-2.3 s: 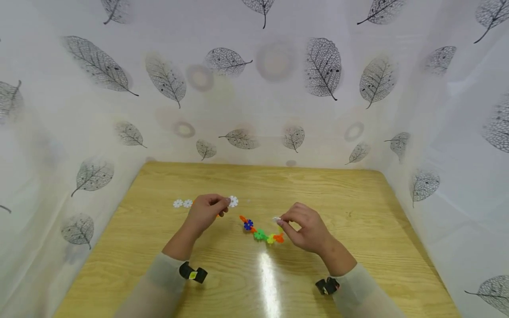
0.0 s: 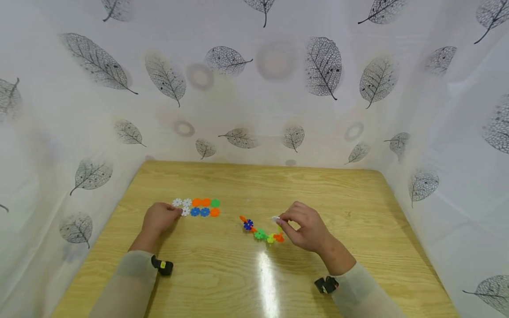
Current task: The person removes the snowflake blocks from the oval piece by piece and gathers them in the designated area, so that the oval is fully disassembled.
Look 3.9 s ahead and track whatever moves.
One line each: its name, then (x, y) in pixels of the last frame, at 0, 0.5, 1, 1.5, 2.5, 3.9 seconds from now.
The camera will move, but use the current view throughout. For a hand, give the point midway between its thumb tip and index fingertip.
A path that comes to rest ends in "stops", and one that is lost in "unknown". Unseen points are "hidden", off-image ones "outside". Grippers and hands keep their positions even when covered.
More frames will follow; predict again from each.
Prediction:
left hand: (177, 214) (177, 213) (179, 212) (205, 204) (258, 218) (267, 218)

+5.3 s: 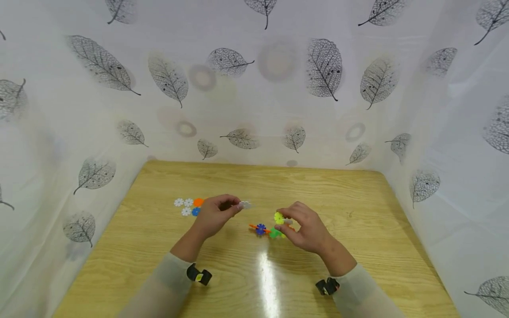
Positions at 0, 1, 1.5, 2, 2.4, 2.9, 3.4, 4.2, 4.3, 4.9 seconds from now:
white snowflake block: (246, 204) (209, 203) (195, 204) (181, 205) (176, 210) stops
left hand: (241, 207) (205, 205) (190, 205) (178, 206) (171, 211) (171, 213) (171, 212) (176, 206) (180, 203) (204, 198)

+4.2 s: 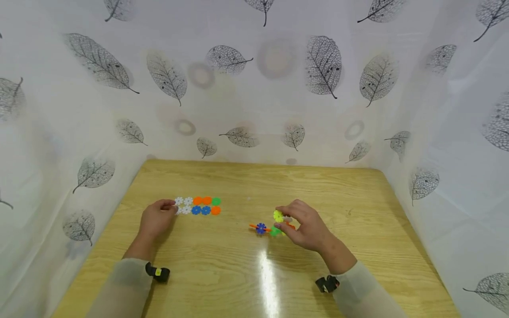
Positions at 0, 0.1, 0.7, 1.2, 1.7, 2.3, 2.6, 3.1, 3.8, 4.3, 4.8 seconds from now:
yellow snowflake block: (278, 216) (278, 216) (278, 216) (277, 217) (276, 216) (274, 216) (274, 217) (272, 218) (271, 218) (268, 217) (267, 217)
white snowflake block: (287, 219) (287, 219) (288, 218) (287, 220) (285, 219) (283, 219) (283, 219) (281, 220) (280, 221) (276, 219) (275, 218)
left hand: (175, 205) (179, 202) (203, 197) (216, 198) (230, 206) (249, 212) (258, 216) (267, 221) (267, 221) (263, 220) (262, 220)

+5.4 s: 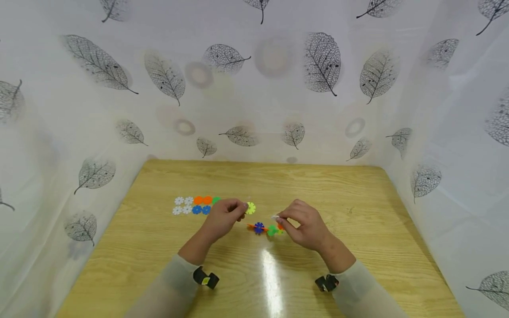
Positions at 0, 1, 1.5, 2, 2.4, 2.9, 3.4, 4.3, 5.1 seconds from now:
yellow snowflake block: (251, 208) (227, 213) (219, 217) (215, 219) stops
left hand: (246, 211) (225, 213) (215, 215) (212, 218) (211, 217) (210, 218) (216, 213) (241, 215) (262, 219)

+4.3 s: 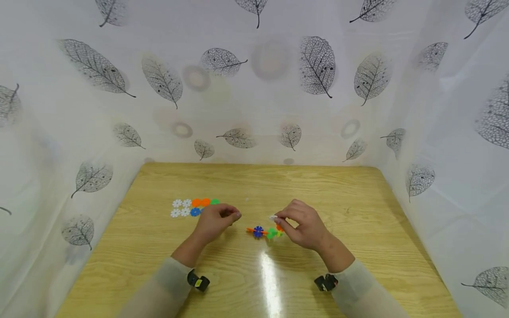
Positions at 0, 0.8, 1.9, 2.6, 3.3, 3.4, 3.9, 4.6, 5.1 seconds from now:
white snowflake block: (274, 217) (272, 218) (268, 219) (265, 217) (265, 218) (257, 209) (245, 204) (225, 210) (205, 216)
left hand: (239, 216) (260, 220) (267, 222) (261, 218) (258, 218) (254, 213) (241, 207) (221, 211) (200, 216)

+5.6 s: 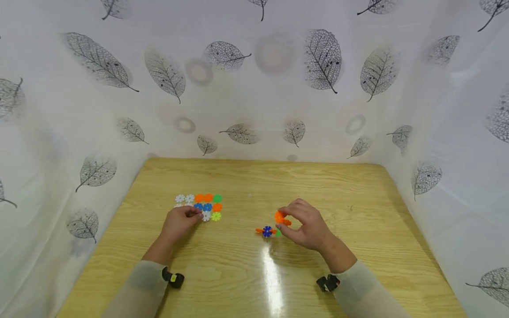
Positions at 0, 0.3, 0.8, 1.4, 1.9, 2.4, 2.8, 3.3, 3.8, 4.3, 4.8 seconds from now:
orange snowflake block: (279, 217) (280, 217) (279, 216) (278, 216) (279, 216) (276, 217) (272, 217) (270, 219) (270, 218) (267, 218) (264, 215)
left hand: (201, 216) (202, 216) (201, 216) (201, 216) (216, 213) (238, 214) (256, 218) (263, 221) (265, 222) (263, 219) (260, 218)
right hand: (277, 219) (277, 220) (277, 220) (276, 220) (276, 220) (274, 221) stops

